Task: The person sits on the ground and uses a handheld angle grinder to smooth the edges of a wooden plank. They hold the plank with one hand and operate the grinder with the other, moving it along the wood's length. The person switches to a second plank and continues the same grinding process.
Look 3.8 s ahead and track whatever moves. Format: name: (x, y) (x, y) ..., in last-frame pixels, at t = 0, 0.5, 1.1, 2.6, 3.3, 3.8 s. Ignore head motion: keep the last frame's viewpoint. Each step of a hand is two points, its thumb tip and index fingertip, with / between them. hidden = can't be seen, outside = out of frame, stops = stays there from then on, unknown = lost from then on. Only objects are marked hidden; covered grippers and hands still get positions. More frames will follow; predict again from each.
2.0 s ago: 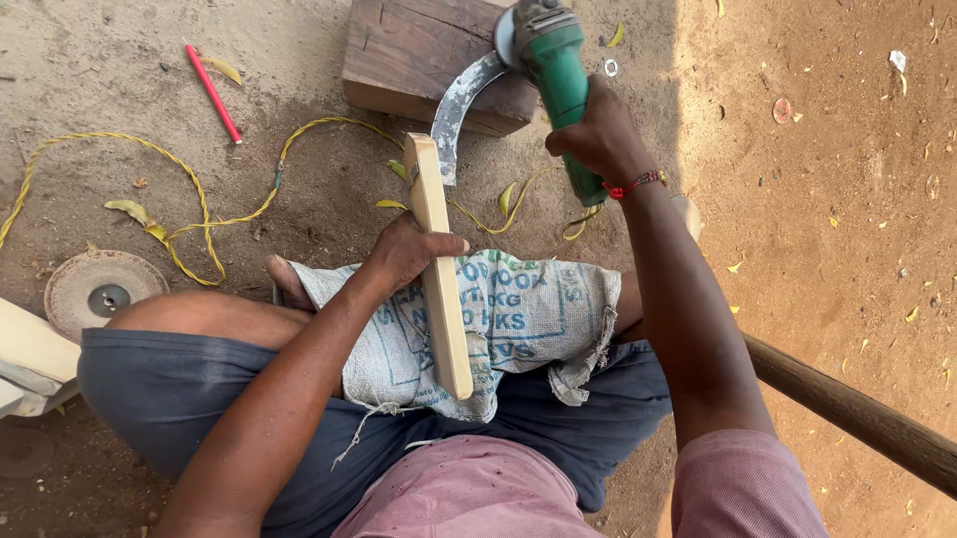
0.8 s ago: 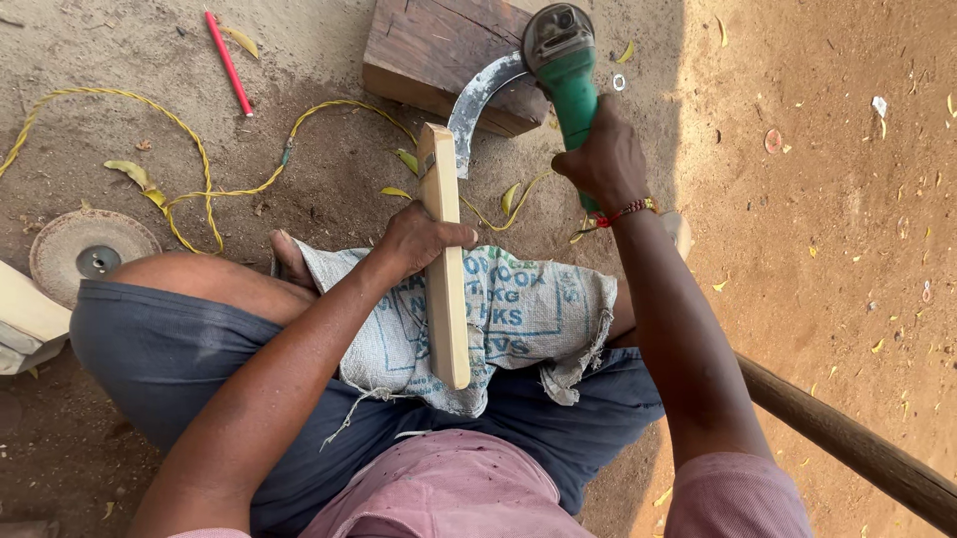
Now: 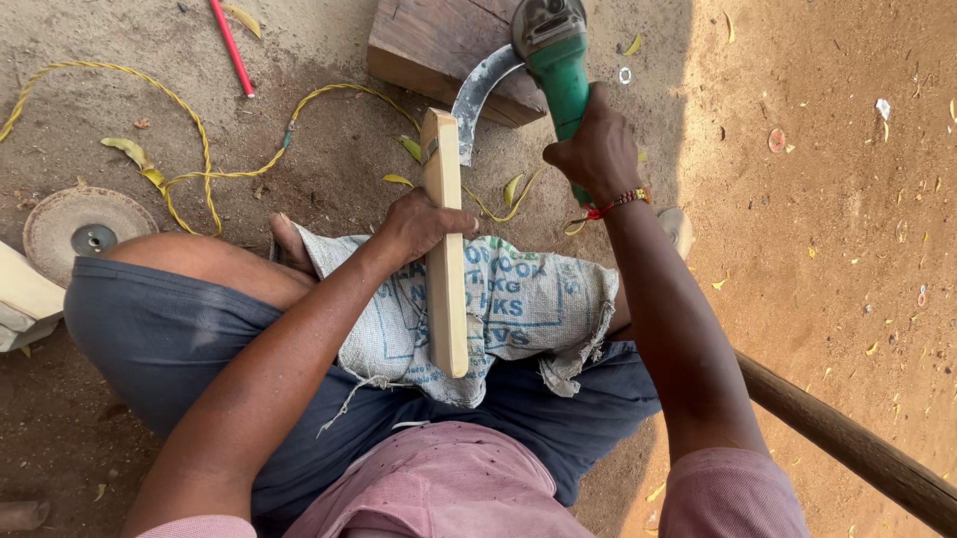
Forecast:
green angle grinder: (564, 84) (552, 96) (613, 81) (586, 82) (561, 56) (551, 87)
sickle with pale wooden handle: (446, 233) (440, 232) (444, 234) (451, 223) (421, 194) (412, 184)
left hand: (468, 227)/(459, 219) (465, 224)/(456, 213) (472, 228)/(455, 214) (474, 194)/(459, 201) (445, 177)/(432, 189) (440, 157)/(430, 173)
right hand: (556, 158)/(585, 107) (554, 165)/(580, 115) (584, 134)/(619, 103) (555, 143)/(591, 107) (549, 136)/(574, 95) (552, 158)/(572, 99)

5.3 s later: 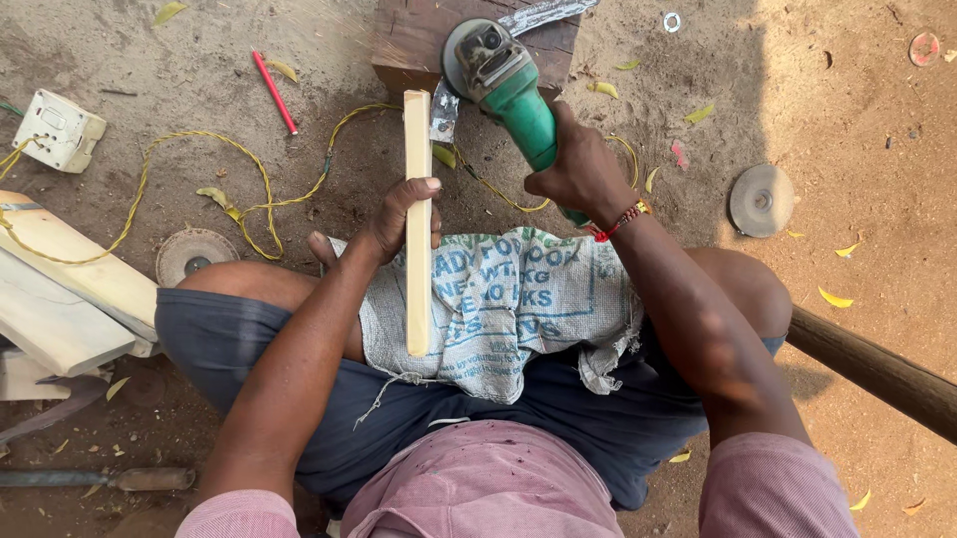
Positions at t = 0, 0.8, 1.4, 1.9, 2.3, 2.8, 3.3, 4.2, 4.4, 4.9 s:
green angle grinder: (523, 114) (523, 128) (529, 128) (528, 122) (524, 122) (528, 102) (522, 108) (527, 108) (529, 108) (534, 98)
sickle with pale wooden handle: (419, 212) (413, 214) (421, 231) (438, 259) (444, 266) (456, 277) (462, 282) (472, 289) stops
left hand: (430, 184)/(434, 198) (425, 182)/(434, 196) (429, 190)/(439, 207) (439, 207)/(452, 228) (440, 213)/(454, 230) (444, 218)/(458, 232) (446, 225)/(465, 244) (445, 230)/(472, 251) (446, 230)/(470, 246) (452, 231)/(475, 254)
right hand: (534, 185)/(548, 117) (532, 191)/(547, 127) (538, 197)/(551, 134) (536, 193)/(550, 123) (536, 190)/(549, 117) (532, 179)/(548, 103) (529, 183)/(546, 116) (527, 188)/(548, 128) (530, 183)/(553, 121) (536, 162)/(564, 104)

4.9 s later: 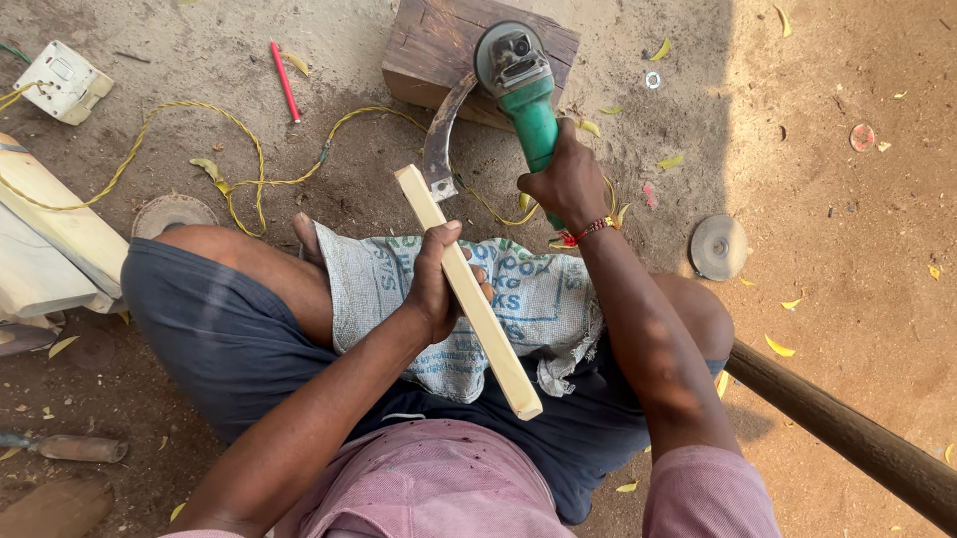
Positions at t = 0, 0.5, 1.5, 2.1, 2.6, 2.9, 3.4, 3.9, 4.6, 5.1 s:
green angle grinder: (534, 118) (547, 108) (524, 130) (523, 109) (515, 107) (605, 68) (570, 71) (568, 59) (571, 74) (507, 121)
sickle with pale wooden handle: (462, 281) (464, 283) (420, 221) (442, 208) (443, 207) (441, 207) (447, 206) (448, 205) (446, 211) (439, 209)
left hand: (446, 222)/(464, 250) (456, 230)/(468, 258) (434, 189)/(434, 209) (457, 189)/(448, 192) (457, 189)/(446, 192) (456, 189)/(449, 188) (459, 187)/(448, 186) (460, 187)/(454, 187) (459, 193)/(451, 189) (452, 189)/(452, 187)
right hand: (529, 176)/(560, 127) (532, 172)/(565, 127) (522, 192)/(540, 140) (524, 180)/(544, 126) (541, 170)/(549, 117) (590, 130)/(622, 87) (564, 132)/(589, 97) (566, 110)/(597, 68) (568, 134)/(591, 91) (530, 174)/(538, 122)

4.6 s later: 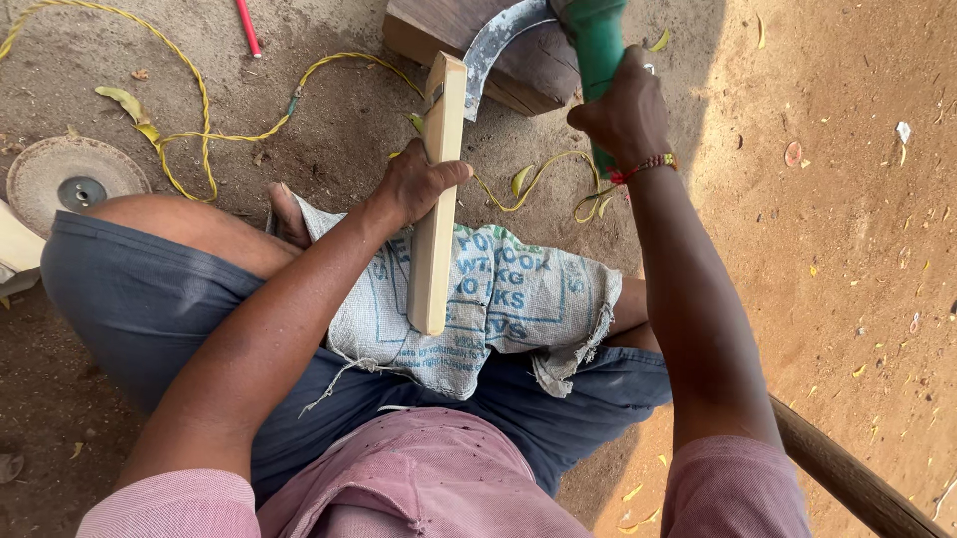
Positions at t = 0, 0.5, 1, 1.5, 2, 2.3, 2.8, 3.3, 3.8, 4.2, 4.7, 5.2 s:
green angle grinder: (600, 54) (530, 97) (546, 80) (552, 101) (540, 111) (543, 116) (531, 126) (538, 113) (543, 100) (542, 97) (533, 115) (559, 92)
sickle with pale wooden handle: (438, 185) (430, 182) (428, 176) (404, 174) (398, 189) (406, 204) (415, 219) (430, 243) (442, 259) (455, 280) (462, 287) (465, 294)
left hand: (464, 171)/(440, 156) (457, 165)/(442, 155) (452, 160)/(436, 154) (436, 143)/(430, 155) (430, 146)/(419, 162) (435, 156)/(424, 163) (440, 166)/(430, 174) (443, 179)/(442, 195) (445, 194)/(451, 218) (455, 211)/(459, 231) (457, 218)/(463, 240) (456, 220)/(466, 243)
right hand: (583, 120)/(616, 79) (546, 161)/(566, 106) (549, 159)/(573, 107) (535, 174)/(560, 120) (527, 184)/(553, 119) (531, 191)/(554, 132) (527, 194)/(547, 138) (525, 187)/(547, 132) (523, 178)/(551, 128) (520, 173)/(551, 120) (519, 182)/(550, 136) (525, 163)/(562, 117)

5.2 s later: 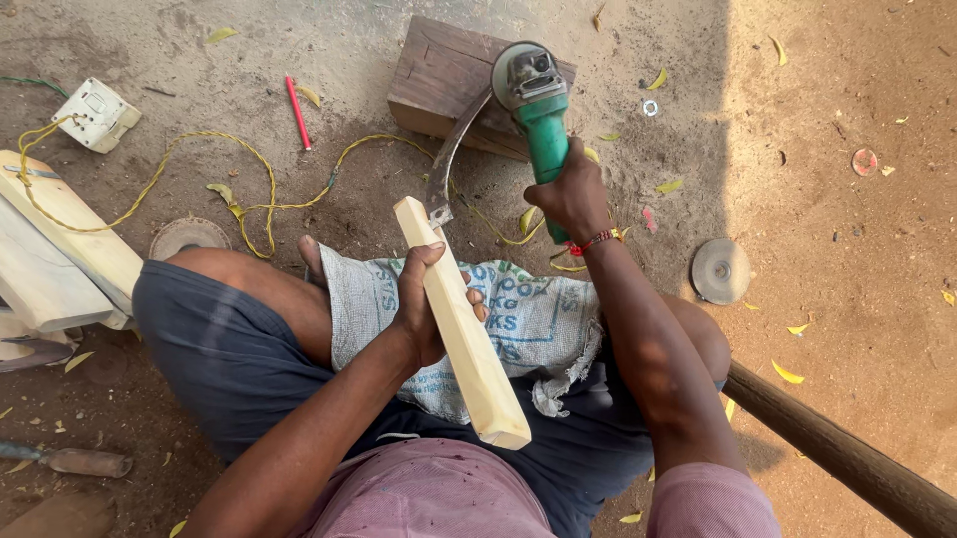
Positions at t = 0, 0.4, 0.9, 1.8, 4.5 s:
green angle grinder: (544, 134) (544, 141) (525, 150) (551, 126) (641, 115)
right hand: (525, 199)/(556, 155) (529, 201)/(556, 159) (520, 216)/(541, 171) (533, 188)/(563, 146) (610, 161)/(628, 139)

